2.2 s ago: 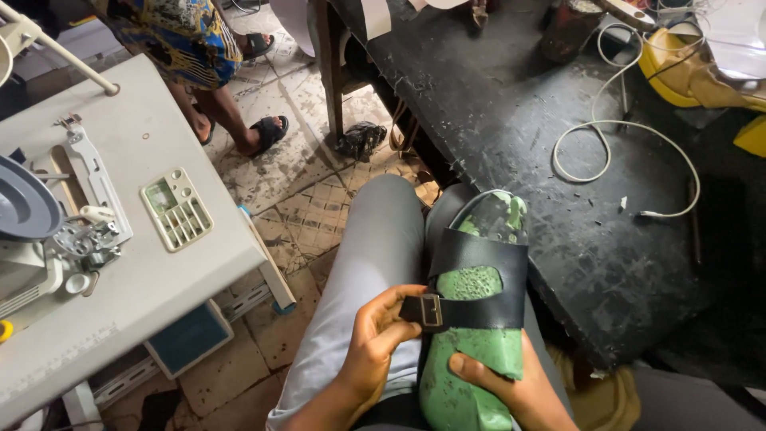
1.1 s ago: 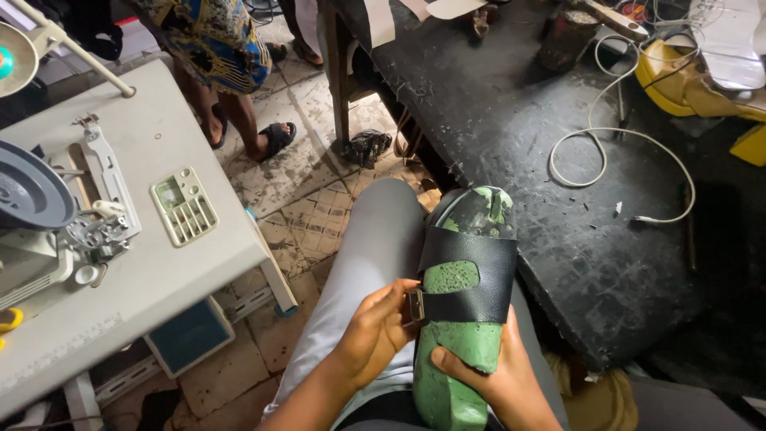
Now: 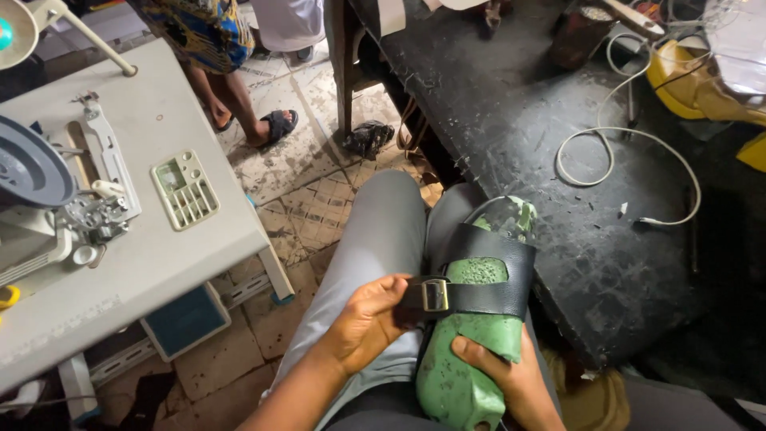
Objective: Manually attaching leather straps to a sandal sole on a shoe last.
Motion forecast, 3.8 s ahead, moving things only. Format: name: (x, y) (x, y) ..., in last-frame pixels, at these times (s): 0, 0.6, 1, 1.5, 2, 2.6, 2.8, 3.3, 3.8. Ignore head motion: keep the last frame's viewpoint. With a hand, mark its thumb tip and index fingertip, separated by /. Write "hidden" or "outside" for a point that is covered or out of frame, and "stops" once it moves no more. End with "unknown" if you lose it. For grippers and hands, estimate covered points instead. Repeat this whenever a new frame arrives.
left hand: (398, 281)/(417, 285) (393, 271)/(400, 281) (416, 281)/(423, 291) (426, 294)/(432, 291) (420, 289)/(427, 295) (398, 299)/(403, 306) (402, 287)/(412, 263) (470, 302)/(439, 300) (462, 304)/(444, 305)
right hand: (459, 344)/(470, 308) (461, 348)/(473, 307) (457, 360)/(474, 309) (454, 367)/(471, 313) (454, 368)/(484, 304) (449, 355)/(482, 299) (459, 350)/(488, 302) (452, 345)/(493, 291) (452, 352)/(487, 298)

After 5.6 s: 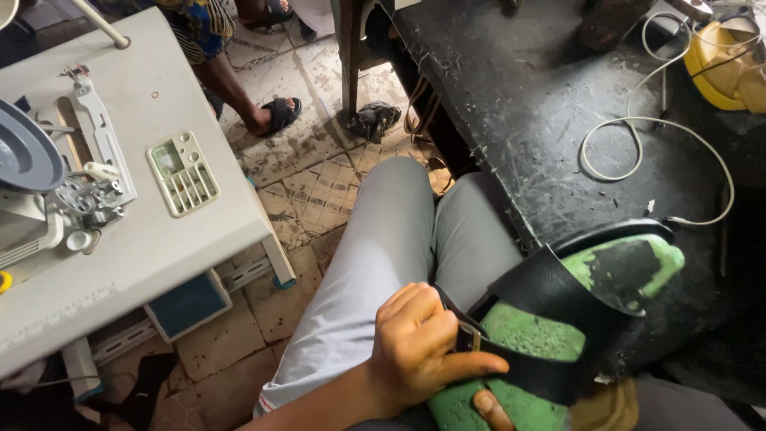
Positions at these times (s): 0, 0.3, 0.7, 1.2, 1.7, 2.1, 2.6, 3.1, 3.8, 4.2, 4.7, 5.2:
black buckled sandal on green shoe last: (548, 338) (530, 320) (533, 293) (555, 292) (553, 305) (554, 273) (560, 302) (562, 304) (555, 306) (561, 311) (573, 327) (576, 330)
left hand: (504, 370)/(430, 349) (506, 339)/(432, 316) (472, 248)/(458, 242) (465, 271)/(464, 265) (487, 259)/(494, 243) (585, 379)/(608, 360) outside/(550, 401) (520, 232)/(525, 203) (659, 272)/(644, 247) (662, 268)/(675, 247) (616, 326)/(670, 347) (606, 294)/(636, 292)

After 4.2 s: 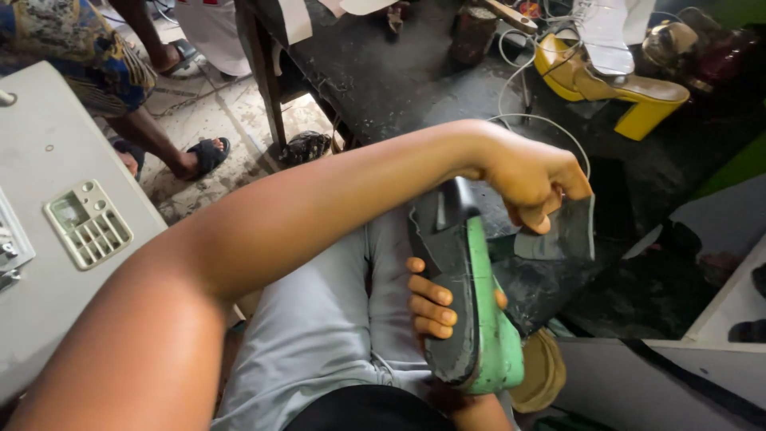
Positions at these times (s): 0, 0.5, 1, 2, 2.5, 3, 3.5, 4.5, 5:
black buckled sandal on green shoe last: (464, 287) (465, 297) (463, 297) (458, 282) (459, 279) (461, 282) (459, 281) (449, 282) (453, 280)
left hand: (537, 235)/(544, 217) (491, 287)/(532, 296) (470, 259)/(487, 252) (424, 269)/(416, 266) (404, 285)/(418, 277) (406, 305)/(405, 294) (414, 291)/(395, 269) (425, 237)/(430, 250) (419, 233)/(402, 245)
right hand: (502, 297)/(424, 264) (502, 295)/(422, 264) (503, 295)/(426, 264) (502, 297)/(437, 275) (507, 309)/(440, 293) (507, 331)/(426, 324) (504, 340)/(426, 335) (473, 241)/(396, 239) (451, 365)/(398, 341)

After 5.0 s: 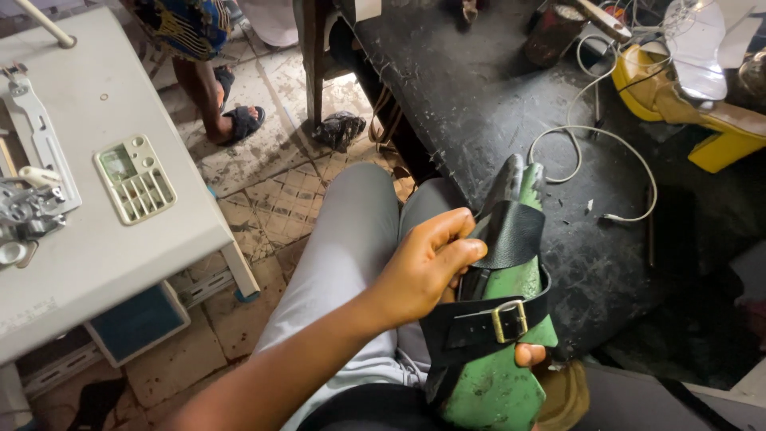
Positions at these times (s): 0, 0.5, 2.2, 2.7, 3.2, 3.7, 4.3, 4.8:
black buckled sandal on green shoe last: (500, 299) (490, 305) (489, 300) (461, 298) (468, 289) (463, 292) (443, 298) (446, 305)
left hand: (484, 249)/(463, 258) (471, 237)/(464, 253) (469, 244)/(469, 241) (445, 239)/(441, 225) (431, 239)/(435, 224) (420, 230)/(441, 232) (417, 218)/(438, 220) (423, 212)/(446, 227)
right hand: (479, 382)/(425, 349) outside/(449, 374) unknown

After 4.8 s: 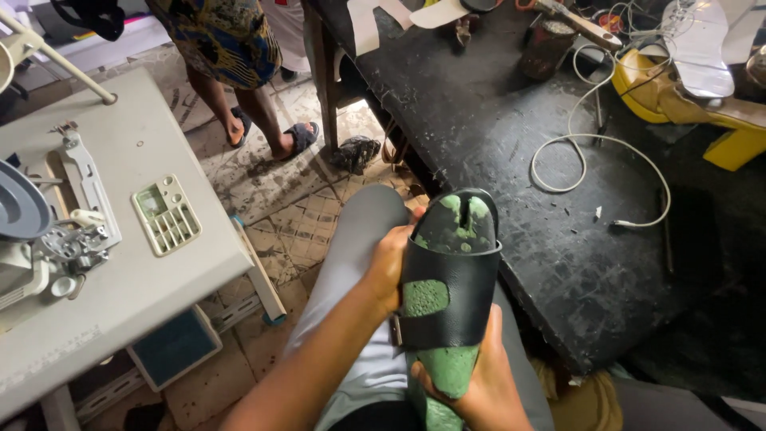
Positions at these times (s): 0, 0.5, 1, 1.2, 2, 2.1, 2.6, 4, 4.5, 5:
black buckled sandal on green shoe last: (448, 308) (451, 309) (455, 308) (451, 305) (450, 309) (451, 308) (455, 309) (455, 316) (465, 325) (467, 322)
left hand: (422, 218)/(446, 232) (363, 202)/(395, 236) (408, 188)/(476, 205) (415, 194)/(489, 209) (417, 202)/(485, 211) (405, 195)/(476, 206) (382, 242)/(414, 246) (414, 253)/(421, 257) (427, 265)/(436, 273) (420, 263)/(430, 262)
right hand: (416, 365)/(458, 303) (420, 364)/(461, 300) (422, 363)/(459, 296) (419, 359)/(462, 298) (417, 362)/(458, 304) (418, 361)/(459, 303) (418, 359)/(463, 299) (493, 333)/(476, 300) (528, 299)/(532, 259) (498, 227)/(482, 208)

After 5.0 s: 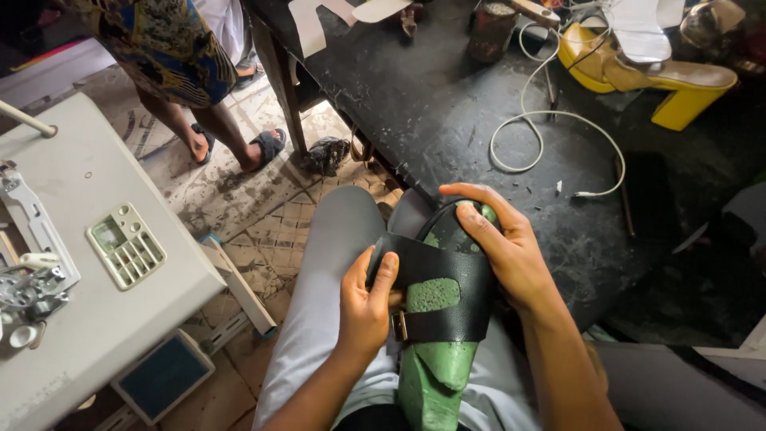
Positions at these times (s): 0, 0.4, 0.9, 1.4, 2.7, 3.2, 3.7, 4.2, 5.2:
black buckled sandal on green shoe last: (443, 311) (441, 308) (443, 309) (442, 305) (443, 307) (444, 302) (436, 296) (440, 299) (434, 306)
left hand: (390, 257)/(401, 255) (387, 255)/(398, 258) (387, 252)/(398, 255) (389, 247)/(399, 257) (422, 230)/(425, 221) (407, 230)/(431, 217) (408, 216)/(431, 213) (424, 214)/(448, 205) (399, 231)/(426, 221)
right hand: (460, 211)/(443, 194) (488, 210)/(464, 207) (499, 213)/(483, 197) (487, 215)/(475, 190) (462, 219)/(474, 197) (456, 217)/(465, 197) (456, 197)/(454, 186) (457, 203)/(459, 176) (456, 198)/(436, 188)

